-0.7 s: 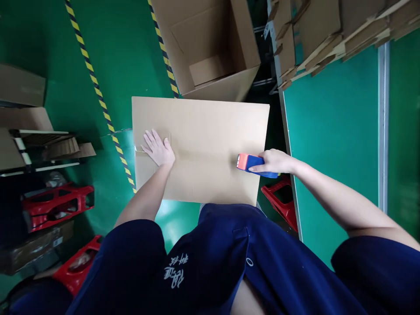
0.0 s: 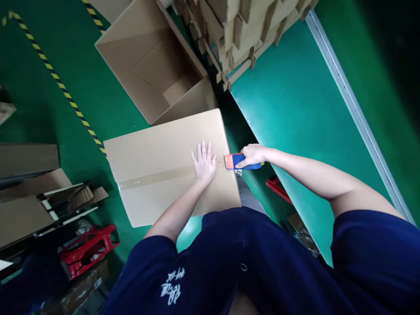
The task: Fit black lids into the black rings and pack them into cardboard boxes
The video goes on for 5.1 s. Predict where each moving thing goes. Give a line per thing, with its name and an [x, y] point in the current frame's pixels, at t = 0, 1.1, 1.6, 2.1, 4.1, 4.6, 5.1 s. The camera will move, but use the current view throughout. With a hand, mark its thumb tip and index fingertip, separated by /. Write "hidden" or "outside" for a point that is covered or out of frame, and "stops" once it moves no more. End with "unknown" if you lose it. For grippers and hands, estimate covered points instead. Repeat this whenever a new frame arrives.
taped cardboard box: [171, 169] [176, 162] [178, 171] stops
blue and orange tape dispenser: [240, 162] [261, 177] [267, 181] [241, 164] [239, 230] [195, 251] [124, 247]
left hand: [216, 155]/[212, 143] [243, 168]/[240, 164] [269, 161]/[260, 165] [243, 143]/[237, 141] [207, 188]/[209, 182] [189, 242]/[189, 233] [103, 133]/[96, 136]
right hand: [234, 168]/[245, 162] [246, 177]/[251, 178] [263, 185]/[262, 181] [235, 167]/[240, 169] [233, 230]/[236, 230] [185, 259]/[194, 247] [111, 254]/[130, 249]

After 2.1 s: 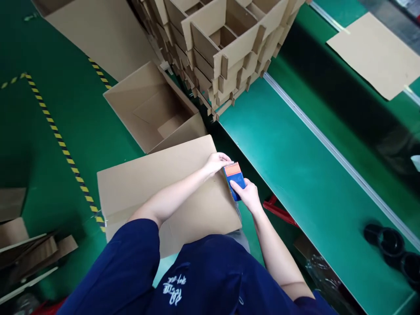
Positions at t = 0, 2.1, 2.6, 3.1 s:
blue and orange tape dispenser: [235, 180] [244, 260] [195, 295] [102, 309]
left hand: [234, 160]/[229, 160] [205, 209]/[206, 203] [188, 279]/[187, 269] [100, 166]/[92, 169]
right hand: [230, 183]/[235, 186] [238, 261]/[241, 261] [183, 308]/[193, 291] outside/[108, 312]

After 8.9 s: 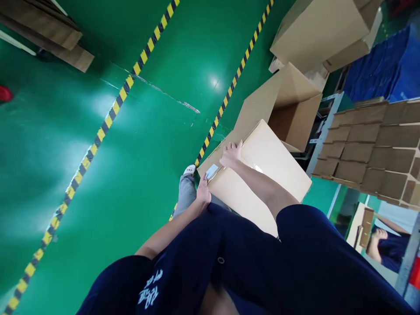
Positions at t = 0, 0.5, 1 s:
taped cardboard box: [257, 178] [265, 179] [274, 181]
right hand: [221, 159]/[225, 149] [196, 173]/[193, 171] [276, 235]/[271, 229]

